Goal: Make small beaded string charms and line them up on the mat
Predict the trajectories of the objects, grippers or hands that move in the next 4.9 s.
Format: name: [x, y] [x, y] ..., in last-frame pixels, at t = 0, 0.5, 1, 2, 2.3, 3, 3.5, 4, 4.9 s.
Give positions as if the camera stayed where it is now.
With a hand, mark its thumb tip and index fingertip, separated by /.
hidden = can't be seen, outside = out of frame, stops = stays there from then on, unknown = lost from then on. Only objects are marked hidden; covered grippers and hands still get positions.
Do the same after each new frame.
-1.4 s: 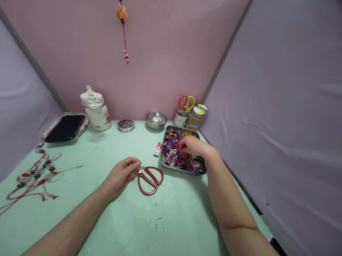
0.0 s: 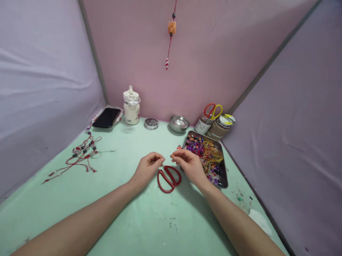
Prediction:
small light bead: [172, 156] [170, 156] [170, 157] [170, 156] [171, 156] [172, 158] [172, 158] [169, 163] [167, 159]

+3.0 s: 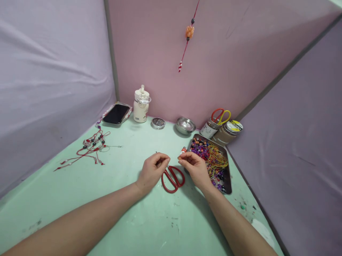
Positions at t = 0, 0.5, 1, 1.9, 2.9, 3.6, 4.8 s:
right hand: [179, 160]/[180, 158] [178, 161]/[180, 158] [176, 163]/[176, 162] [179, 163]/[173, 159] [185, 158]/[180, 156] [209, 164]/[206, 167] [182, 162]/[180, 159]

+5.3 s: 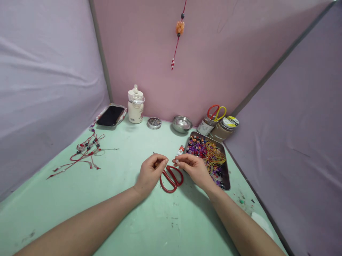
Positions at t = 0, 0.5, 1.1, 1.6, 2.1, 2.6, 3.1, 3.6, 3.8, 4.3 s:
thin beading string: [167, 159] [168, 160] [168, 161] [168, 161] [169, 161] [169, 161] [169, 161] [171, 164] stops
left hand: [167, 160]/[167, 163] [167, 162]/[167, 165] [167, 161]/[167, 165] [166, 162]/[167, 164] [167, 162]/[167, 165] [167, 162]/[168, 165] [167, 162]/[168, 165] [169, 164]/[170, 167] [171, 166]/[171, 168] [173, 164]/[172, 166]

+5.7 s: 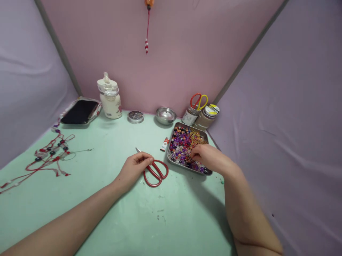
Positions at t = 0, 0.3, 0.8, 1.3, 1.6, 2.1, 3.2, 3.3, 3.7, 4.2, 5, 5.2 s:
thin beading string: [153, 159] [153, 159] [153, 159] [150, 156] [147, 154] [149, 155] [148, 154] [148, 154] [149, 155] [151, 157] stops
left hand: [154, 158]/[153, 161] [154, 158]/[154, 161] [154, 158]/[153, 161] [150, 155]/[150, 157] [147, 154]/[148, 156] [148, 155]/[149, 157] [147, 155]/[148, 158] [147, 156]/[148, 158] [147, 156]/[149, 158] [150, 159]/[152, 162] [148, 152]/[157, 155] [147, 151]/[158, 156]
right hand: [195, 156]/[194, 162] [191, 158]/[191, 163] [196, 159]/[193, 162] [165, 152]/[163, 151] [162, 154]/[162, 151] [162, 154]/[162, 151] [162, 155]/[160, 151] [161, 155]/[160, 151] [161, 156]/[160, 152] [160, 157]/[158, 153] [161, 157]/[155, 155] [162, 157]/[156, 156]

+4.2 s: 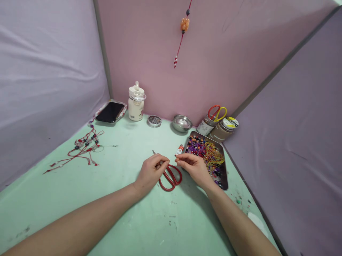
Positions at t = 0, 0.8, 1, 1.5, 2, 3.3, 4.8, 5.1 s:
thin beading string: [169, 161] [171, 160] [171, 160] [170, 163] [169, 160] [161, 163] [165, 160] [165, 160]
left hand: [168, 162]/[169, 165] [167, 155]/[174, 159] [167, 154]/[175, 160] [172, 161]/[170, 165] [170, 158]/[168, 161] [164, 154]/[164, 156] [167, 155]/[166, 158] [168, 156]/[166, 158]
right hand: [178, 161]/[176, 157] [179, 162]/[173, 159] [180, 162]/[174, 160] [188, 157]/[183, 154] [201, 157]/[198, 159] [199, 152]/[196, 153] [201, 161]/[198, 160] [199, 159]/[201, 159]

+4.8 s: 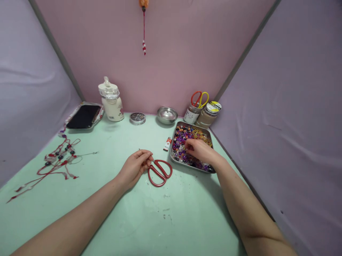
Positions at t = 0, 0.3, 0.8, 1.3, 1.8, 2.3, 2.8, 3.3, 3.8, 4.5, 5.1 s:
thin beading string: [150, 158] [150, 158] [152, 157] [152, 157] [151, 156] [150, 155] [149, 153] [149, 153] [151, 154] [155, 158] [158, 161]
small dark bead: hidden hidden [169, 147] [164, 150] [164, 150] [163, 150] [163, 150] [163, 150] [163, 150] [162, 152] [159, 159]
left hand: [152, 152]/[152, 155] [152, 153]/[152, 155] [153, 154]/[154, 157] [153, 155]/[154, 158] [151, 154]/[152, 157] [150, 153]/[150, 156] [149, 154]/[150, 156] [148, 154]/[150, 156] [150, 155]/[152, 157] [154, 159]/[157, 161] [159, 161]/[161, 164]
right hand: [189, 150]/[186, 150] [186, 149]/[188, 149] [169, 152]/[169, 148] [166, 153]/[164, 149] [167, 150]/[164, 149] [167, 150]/[163, 151] [166, 150]/[163, 151] [166, 150]/[163, 151] [166, 151]/[163, 151] [164, 156]/[162, 153] [161, 159]/[157, 160]

